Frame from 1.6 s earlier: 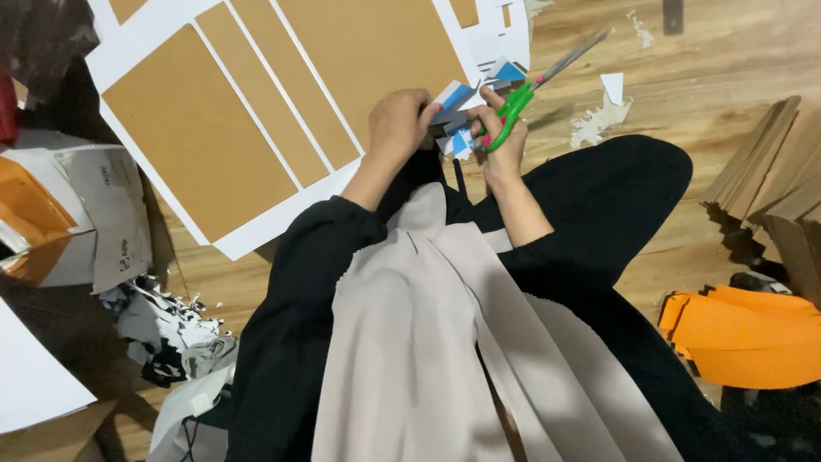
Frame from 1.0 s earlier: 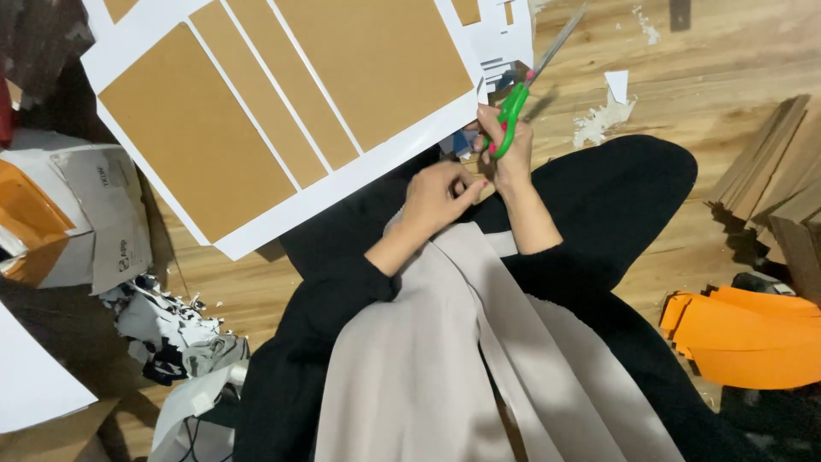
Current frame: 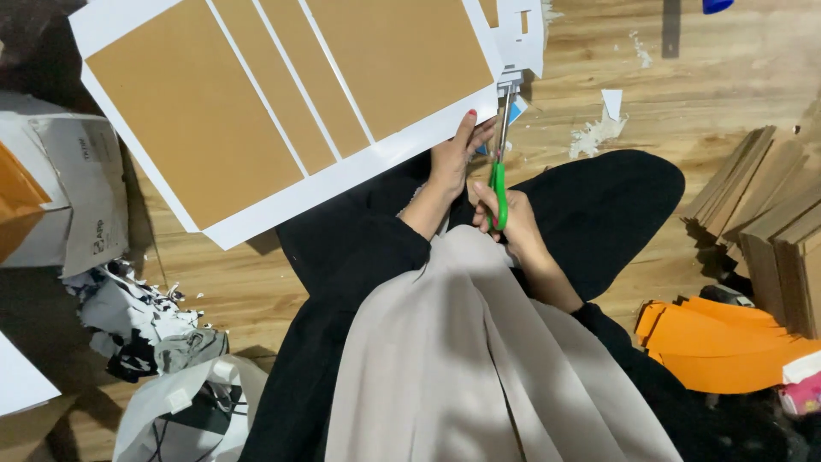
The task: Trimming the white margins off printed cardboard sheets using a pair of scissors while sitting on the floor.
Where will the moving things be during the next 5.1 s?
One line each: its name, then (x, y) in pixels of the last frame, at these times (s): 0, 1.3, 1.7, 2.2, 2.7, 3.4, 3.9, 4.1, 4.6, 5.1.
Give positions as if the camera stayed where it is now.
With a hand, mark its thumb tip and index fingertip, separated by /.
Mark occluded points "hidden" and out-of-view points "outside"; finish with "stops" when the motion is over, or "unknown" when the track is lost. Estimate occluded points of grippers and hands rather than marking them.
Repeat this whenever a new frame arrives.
green-handled scissors: (499, 167) (494, 156) (493, 154) (495, 147) (495, 147) (493, 147) (495, 144) stops
left hand: (470, 110)/(473, 107) (471, 111)/(471, 110) (470, 111)/(470, 110) (451, 110)/(460, 118) (453, 113)/(460, 119) (454, 115)/(460, 121) (453, 114)/(462, 123) (454, 113)/(462, 123) (453, 110)/(456, 121) (454, 114)/(463, 134)
right hand: (477, 184)/(479, 212) (474, 172)/(483, 202) (474, 171)/(484, 204) (475, 160)/(481, 194) (475, 160)/(481, 195) (473, 156)/(480, 191) (473, 152)/(480, 186) (472, 151)/(480, 186) (471, 151)/(480, 185) (469, 146)/(476, 180)

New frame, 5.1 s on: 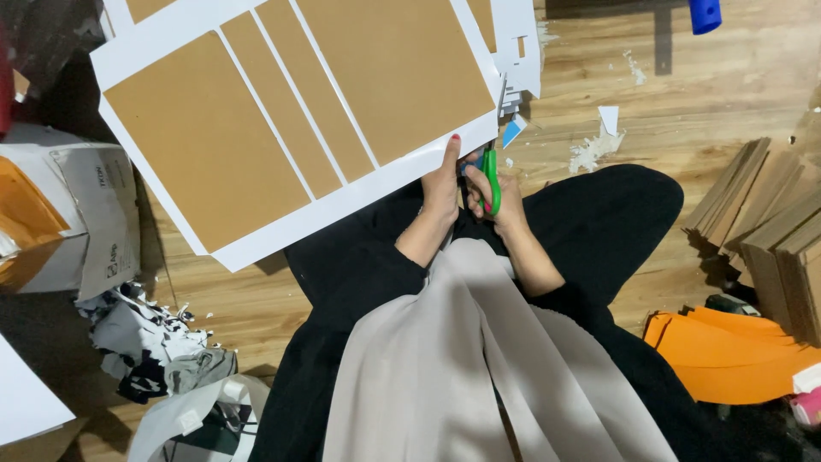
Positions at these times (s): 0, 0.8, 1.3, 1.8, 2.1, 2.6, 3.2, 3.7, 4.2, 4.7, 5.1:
green-handled scissors: (491, 154) (485, 157) (487, 155) (486, 157) (513, 147) (556, 124) (509, 125) (484, 210) (477, 190) (480, 177) (479, 176)
white sheet with brown cardboard panels: (299, 103) (306, 102) (307, 102) (310, 103) (311, 103) (318, 113) (316, 94) (309, 103) (326, 103) (327, 100) (324, 96)
left hand: (452, 131)/(462, 150) (454, 131)/(469, 171) (457, 126)/(469, 166) (462, 124)/(468, 154) (468, 141)/(461, 158) (356, 261)/(348, 256) (447, 183)/(455, 187) (445, 147)/(438, 145) (438, 141)/(442, 145) (440, 135)/(447, 137) (441, 137)/(448, 137)
right hand: (468, 162)/(476, 195) (462, 162)/(463, 187) (461, 160)/(463, 185) (465, 163)/(465, 189) (489, 155)/(481, 176) (519, 129)/(515, 141) (473, 153)/(480, 157) (471, 233)/(472, 256) (458, 209)/(464, 235) (465, 196)/(472, 222) (464, 195)/(474, 224)

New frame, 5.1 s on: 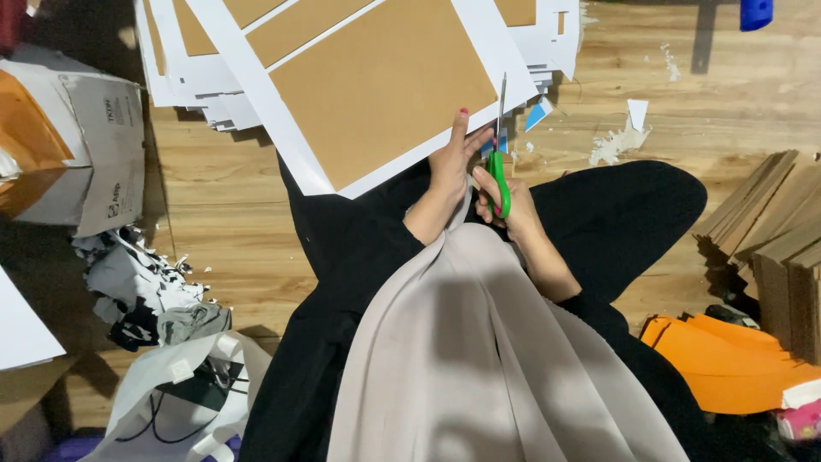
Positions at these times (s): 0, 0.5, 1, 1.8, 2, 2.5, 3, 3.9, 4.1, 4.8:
green-handled scissors: (496, 153) (496, 153) (499, 146) (501, 144) (501, 143) (500, 142) (502, 140) (508, 131) (512, 130) (510, 136)
white sheet with brown cardboard panels: (341, 45) (340, 42) (339, 42) (339, 38) (338, 37) (338, 35) (341, 33) (320, 15) (320, 16) (316, 24)
left hand: (462, 106)/(468, 109) (460, 104)/(470, 108) (462, 106)/(474, 109) (462, 106)/(477, 111) (462, 106)/(477, 111) (462, 106)/(476, 111) (458, 117)/(474, 126) (299, 109)/(286, 103) (303, 122)/(292, 116) (306, 127)/(297, 133)
right hand: (478, 171)/(484, 203) (477, 168)/(482, 201) (477, 158)/(483, 193) (477, 158)/(484, 194) (476, 158)/(483, 193) (476, 158)/(485, 194) (475, 154)/(481, 190) (483, 143)/(488, 177) stops

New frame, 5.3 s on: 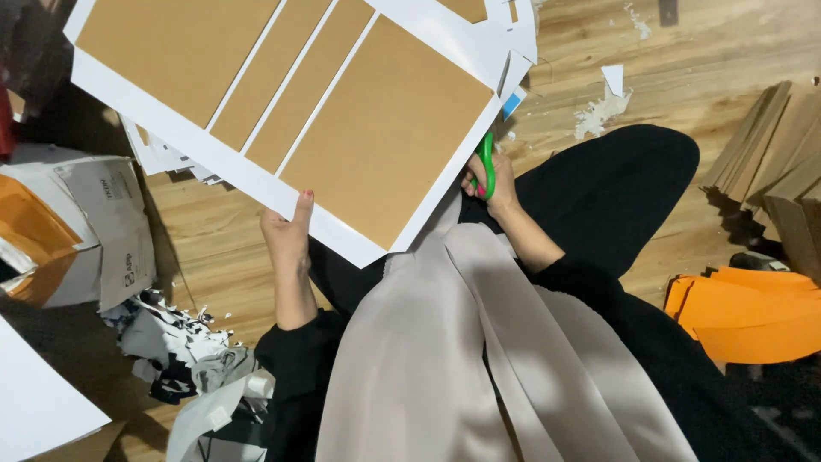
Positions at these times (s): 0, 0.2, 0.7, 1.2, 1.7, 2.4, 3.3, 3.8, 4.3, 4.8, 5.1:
green-handled scissors: (489, 139) (491, 139) (490, 143) (491, 147) (493, 136) (554, 90) (565, 87) stops
white sheet with brown cardboard panels: (285, 80) (287, 80) (288, 85) (288, 90) (282, 88) (328, 62) (334, 64) (338, 9) hidden hidden hidden
left hand: (306, 191)/(299, 193) (313, 198)/(304, 197) (316, 201)/(306, 200) (313, 206)/(306, 206) (309, 205)/(303, 207) (256, 156)/(249, 158) (270, 207)/(249, 203) (164, 98)/(128, 76) unknown
right hand: (468, 149)/(470, 176) (468, 150)/(472, 177) (469, 153)/(473, 180) (475, 152)/(476, 172) (476, 147)/(477, 169) (549, 116)/(571, 106) (447, 97)/(445, 98) (443, 60)/(465, 36) unknown

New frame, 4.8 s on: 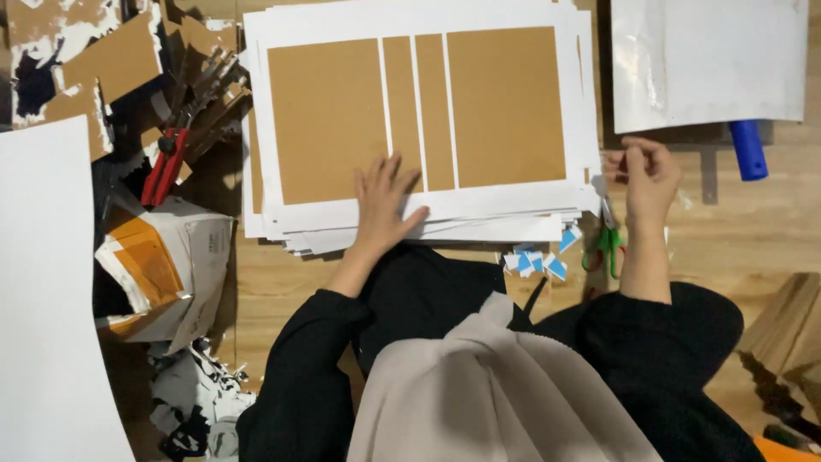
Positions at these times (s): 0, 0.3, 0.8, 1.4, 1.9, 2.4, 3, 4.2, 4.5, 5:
green-handled scissors: (608, 231) (608, 231) (628, 206) (661, 236) (683, 242) (762, 253) (713, 232) (591, 305) (576, 301) (564, 298)
white sheet with brown cardboard panels: (417, 113) (417, 113) (417, 113) (417, 113) (420, 121) (448, 130) (453, 137) (394, 204) stops
left hand: (424, 208)/(413, 168) (458, 181)/(455, 156) (467, 192)/(444, 149) (473, 190)/(468, 152) (515, 199)/(513, 169) (520, 196)/(517, 203) (414, 220)/(417, 234) (514, 225)/(515, 221) (507, 230)/(518, 226) (505, 233)/(516, 230)
right hand: (633, 148)/(629, 143) (616, 230)/(639, 230) (582, 226)/(603, 222) (594, 221)/(596, 220) (570, 224)/(575, 229) (597, 211)/(577, 216) (564, 215)/(574, 209) (548, 300)/(541, 326) (537, 299)/(538, 324) (529, 293)/(535, 317)

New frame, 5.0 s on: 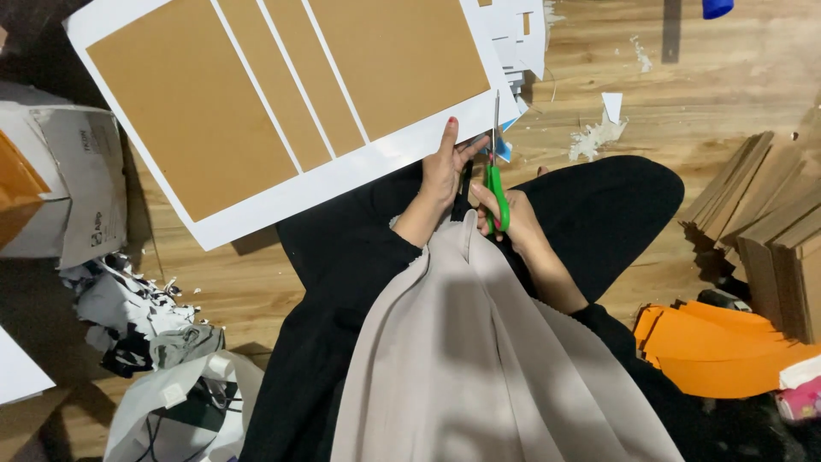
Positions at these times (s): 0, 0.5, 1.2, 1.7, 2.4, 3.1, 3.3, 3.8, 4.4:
green-handled scissors: (494, 167) (494, 165) (493, 164) (493, 163) (493, 160) (494, 154) stops
left hand: (449, 119)/(463, 116) (450, 116)/(462, 115) (453, 118)/(463, 117) (454, 119)/(463, 118) (453, 119)/(466, 122) (457, 120)/(469, 126) (455, 124)/(470, 132) stops
right hand: (476, 188)/(482, 215) (476, 183)/(483, 214) (476, 183)/(481, 213) (476, 182)/(483, 213) (475, 176)/(480, 209) (475, 171)/(482, 204) (474, 167)/(479, 200) stops

